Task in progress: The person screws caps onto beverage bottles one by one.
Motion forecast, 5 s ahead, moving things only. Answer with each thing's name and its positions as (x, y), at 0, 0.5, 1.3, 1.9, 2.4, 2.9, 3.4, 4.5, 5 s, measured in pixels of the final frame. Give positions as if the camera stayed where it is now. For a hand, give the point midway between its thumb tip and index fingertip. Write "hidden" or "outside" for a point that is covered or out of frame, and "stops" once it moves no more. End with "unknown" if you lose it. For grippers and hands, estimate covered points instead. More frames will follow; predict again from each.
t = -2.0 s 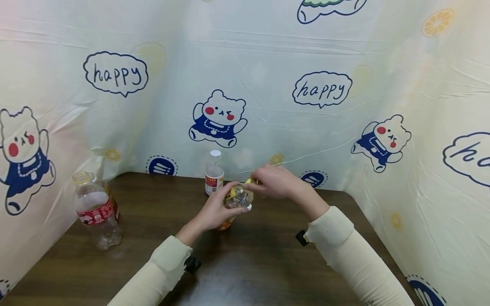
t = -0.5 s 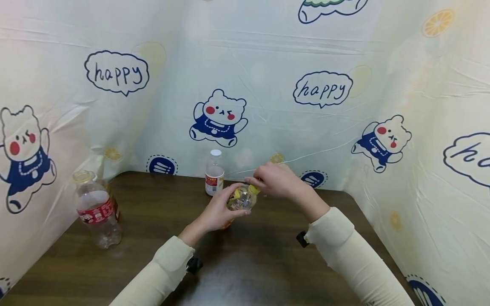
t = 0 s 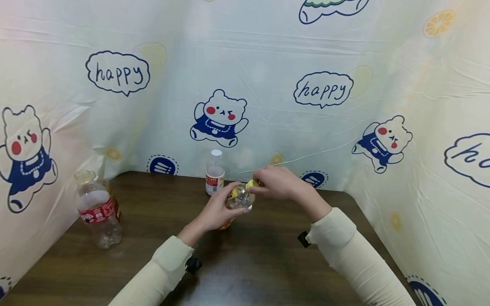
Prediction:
small bottle of amber drink with yellow label: (234, 206) (232, 205) (216, 191) (194, 177) stops
bright yellow cap: (251, 184) (250, 184) (225, 168) (194, 153) (189, 151) stops
empty clear cola bottle with red label: (99, 212) (99, 212) (99, 212) (99, 212) (99, 212) (99, 212) (99, 212) (102, 207) (119, 193)
left hand: (239, 197) (237, 196) (216, 180) (187, 164) (183, 163) (179, 162) (174, 167) (87, 180) (114, 171)
right hand: (245, 191) (238, 190) (240, 184) (257, 197) (262, 200) (269, 201) (271, 197) (273, 192) (275, 191)

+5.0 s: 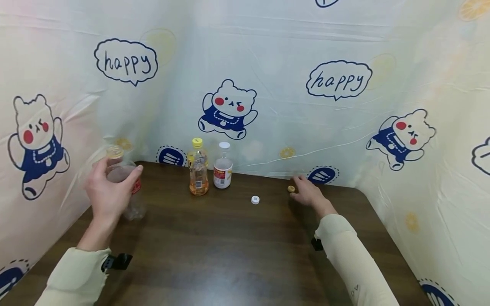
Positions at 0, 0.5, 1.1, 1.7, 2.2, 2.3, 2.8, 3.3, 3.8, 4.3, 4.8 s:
empty clear cola bottle with red label: (126, 184) (158, 173) (193, 182) (212, 184) (221, 184) (221, 184) (229, 182) (235, 179) (239, 177) (240, 178) (243, 178)
golden orange cap: (291, 189) (291, 189) (291, 189) (291, 191) (291, 189) (291, 189) (291, 186) (276, 166) (262, 152) (258, 155) (261, 156)
left hand: (122, 162) (156, 153) (194, 164) (217, 168) (226, 170) (227, 170) (235, 167) (242, 165) (247, 164) (250, 167) (252, 169)
right hand: (284, 186) (284, 187) (279, 189) (282, 195) (284, 195) (284, 196) (282, 189) (266, 167) (253, 155) (250, 158) (253, 160)

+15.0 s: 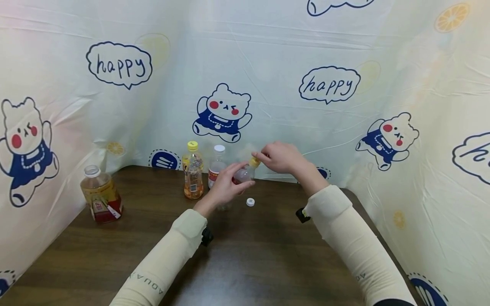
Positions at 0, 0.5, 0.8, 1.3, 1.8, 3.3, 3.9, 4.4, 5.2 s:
empty clear cola bottle with red label: (236, 182) (236, 182) (239, 183) (236, 183) (226, 184) (173, 162) stops
golden orange cap: (254, 162) (253, 162) (257, 164) (252, 163) (237, 159) (170, 134) stops
tea bottle with gold and red label: (102, 196) (102, 196) (102, 196) (102, 196) (102, 196) (102, 196) (102, 196) (102, 196) (122, 193)
left hand: (245, 172) (245, 173) (246, 174) (245, 174) (232, 171) (166, 142) (154, 143) (99, 153) (118, 174)
right hand: (249, 161) (244, 167) (247, 164) (244, 168) (239, 168) (246, 199) (242, 198) (241, 198) (242, 204)

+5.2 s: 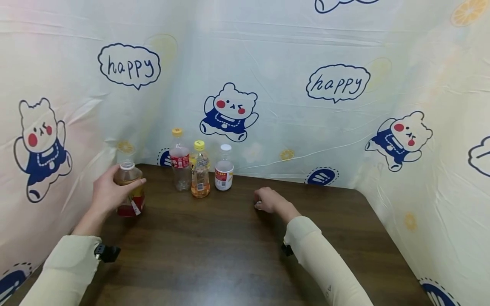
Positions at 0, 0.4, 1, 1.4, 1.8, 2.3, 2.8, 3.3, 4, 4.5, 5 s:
tea bottle with gold and red label: (130, 190) (152, 191) (173, 194) (186, 195) (204, 195) (221, 196) (236, 197) (243, 198) stops
white cap: (258, 204) (261, 202) (267, 189) (266, 184) (263, 179) (259, 175) (257, 176) (258, 180) stops
left hand: (127, 172) (151, 174) (173, 176) (189, 180) (209, 182) (228, 184) (243, 189) (249, 190) stops
right hand: (248, 204) (251, 201) (258, 191) (255, 185) (253, 181) (249, 177) stops

